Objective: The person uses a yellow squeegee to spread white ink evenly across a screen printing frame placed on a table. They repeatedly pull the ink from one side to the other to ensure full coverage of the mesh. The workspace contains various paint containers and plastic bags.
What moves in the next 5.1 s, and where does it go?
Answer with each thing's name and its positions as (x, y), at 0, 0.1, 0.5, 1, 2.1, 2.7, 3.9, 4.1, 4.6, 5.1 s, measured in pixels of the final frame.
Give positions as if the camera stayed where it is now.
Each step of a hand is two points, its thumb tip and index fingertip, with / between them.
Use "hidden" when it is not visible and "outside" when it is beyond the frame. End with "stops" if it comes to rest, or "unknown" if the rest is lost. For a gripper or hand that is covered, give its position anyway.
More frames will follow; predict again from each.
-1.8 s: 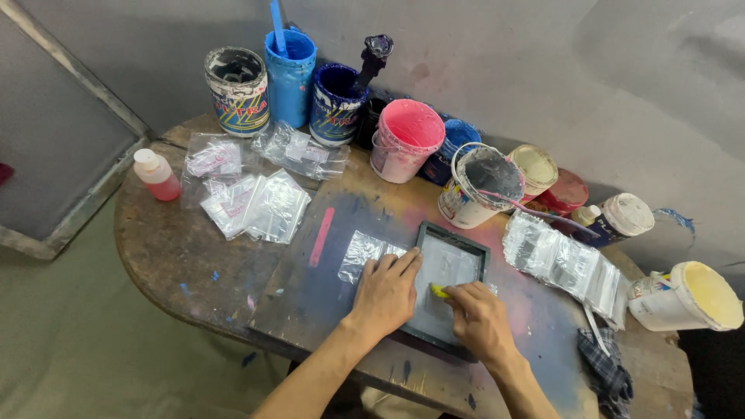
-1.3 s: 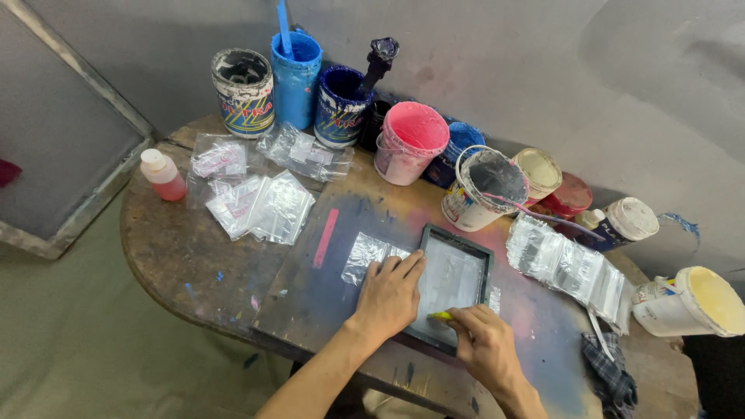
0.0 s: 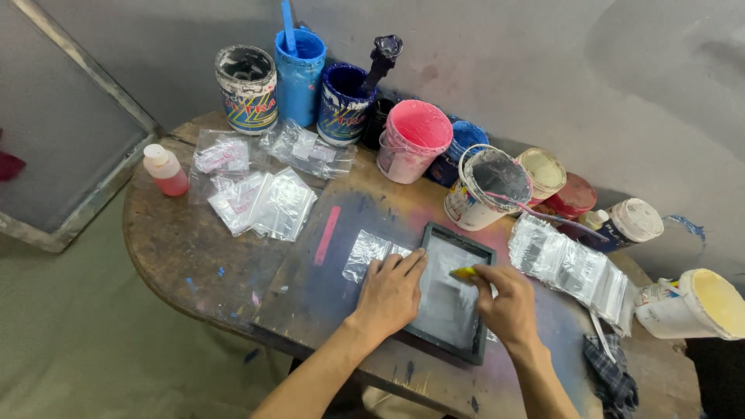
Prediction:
yellow squeegee: (464, 274) (467, 259) (460, 279) (459, 300) (440, 325) (493, 300) (483, 310) stops
left hand: (415, 283)/(426, 260) (415, 283)/(426, 260) (416, 284)/(424, 256) (416, 285)/(426, 256) (416, 285)/(426, 255) (417, 286)/(427, 256) (419, 284)/(425, 251) (418, 278)/(423, 252) (436, 263)/(419, 253) (429, 262)/(420, 261)
right hand: (474, 275)/(472, 270) (475, 260)/(473, 256) (473, 283)/(466, 276) (471, 306)/(468, 296) (458, 328)/(447, 323) (501, 303)/(503, 290) (492, 338)/(513, 283) (497, 334)/(506, 293) (485, 329)/(490, 316) (483, 331)/(491, 315)

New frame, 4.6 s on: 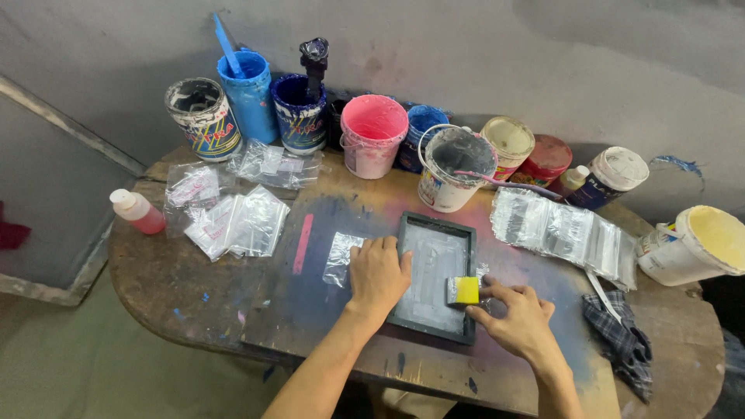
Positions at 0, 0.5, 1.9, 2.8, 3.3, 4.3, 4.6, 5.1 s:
yellow squeegee: (464, 290) (464, 290) (464, 290) (464, 290) (464, 290) (464, 290) (460, 286) (406, 267)
small black screen printing frame: (433, 278) (433, 278) (434, 277) (437, 275) (436, 276) (436, 276) (426, 270) (372, 258)
left hand: (410, 253)/(394, 246) (402, 253)/(394, 253) (403, 253)/(396, 250) (404, 253)/(397, 241) (403, 253)/(395, 240) (401, 254)/(393, 240) (391, 247)/(382, 233) (338, 234)/(331, 222)
right hand: (469, 310)/(476, 296) (467, 312)/(476, 295) (468, 312)/(475, 292) (469, 313)/(477, 290) (471, 314)/(477, 292) (480, 310)/(482, 300) (488, 306)/(485, 290) (500, 304)/(498, 288)

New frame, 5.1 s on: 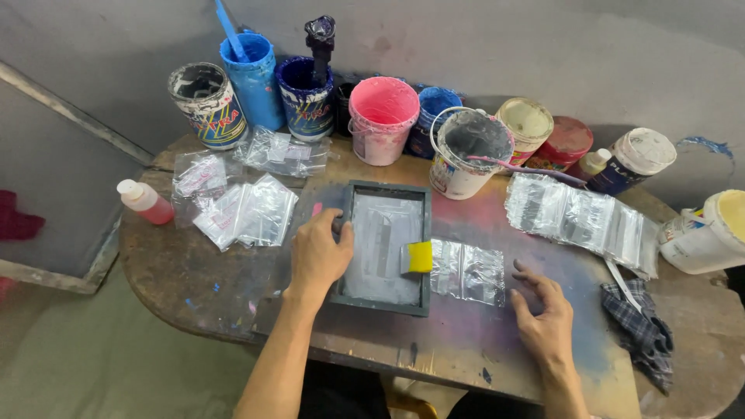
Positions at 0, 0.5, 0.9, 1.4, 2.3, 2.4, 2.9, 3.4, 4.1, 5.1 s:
yellow squeegee: (418, 257) (433, 266) stops
small black screen printing frame: (383, 248) (400, 254) stops
left hand: (348, 224)/(340, 212) (366, 228)/(360, 217) stops
right hand: (515, 294)/(513, 278) (506, 295)/(510, 263) stops

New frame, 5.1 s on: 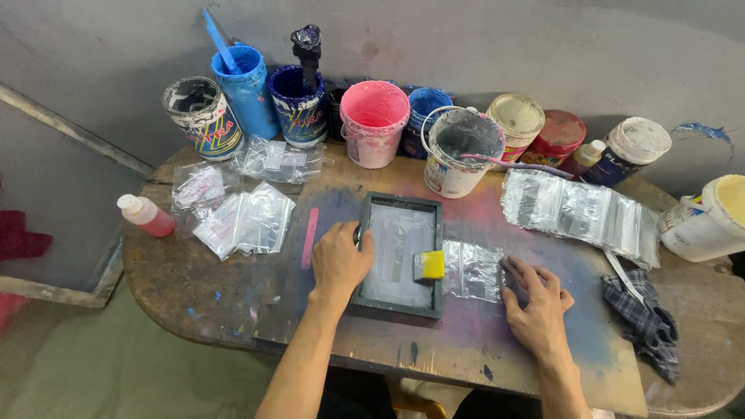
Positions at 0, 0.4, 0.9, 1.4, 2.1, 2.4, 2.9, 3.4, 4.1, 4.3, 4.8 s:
right hand: (506, 292)/(508, 259) (506, 292)/(509, 259) (507, 293)/(509, 260) (507, 293)/(510, 260) (507, 293)/(509, 259) (508, 293)/(510, 258) (508, 293)/(510, 259) (508, 292)/(510, 259) (512, 290)/(516, 258) (496, 280)/(494, 263) (423, 261)/(435, 267)

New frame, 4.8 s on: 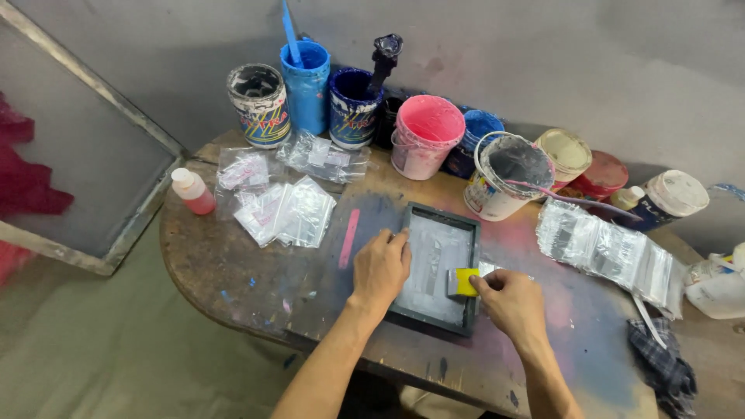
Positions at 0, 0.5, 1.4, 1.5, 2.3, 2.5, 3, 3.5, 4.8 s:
yellow squeegee: (464, 283) (448, 251) (440, 257) (439, 263) (436, 279) (435, 298) (433, 301) (436, 270) (444, 262)
right hand: (467, 281)/(476, 288) (448, 248)/(457, 249) (446, 258)/(444, 260) (446, 265)/(443, 267) (443, 283)/(438, 280) (440, 302)/(437, 303) (436, 307)/(438, 308) (444, 275)/(441, 277) (447, 264)/(450, 261)

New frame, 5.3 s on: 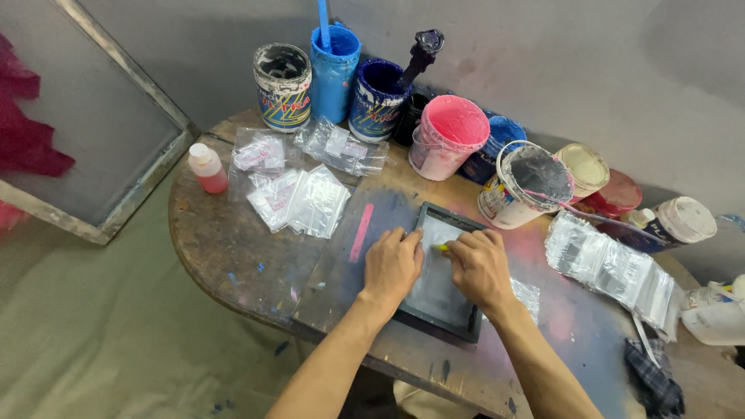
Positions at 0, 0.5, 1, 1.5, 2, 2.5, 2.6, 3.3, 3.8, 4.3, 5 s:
yellow squeegee: (442, 248) (438, 294) (452, 247) (449, 287) (445, 246) (439, 298) (455, 274) (456, 275) (463, 250) (441, 266) (450, 229)
right hand: (444, 251)/(447, 251) (448, 296)/(445, 295) (459, 251)/(460, 250) (454, 290)/(456, 289) (448, 248)/(452, 248) (451, 299)/(446, 300) (466, 278)/(462, 272) (466, 279)/(462, 278) (468, 254)/(471, 250) (445, 268)/(446, 269) (452, 230)/(455, 227)

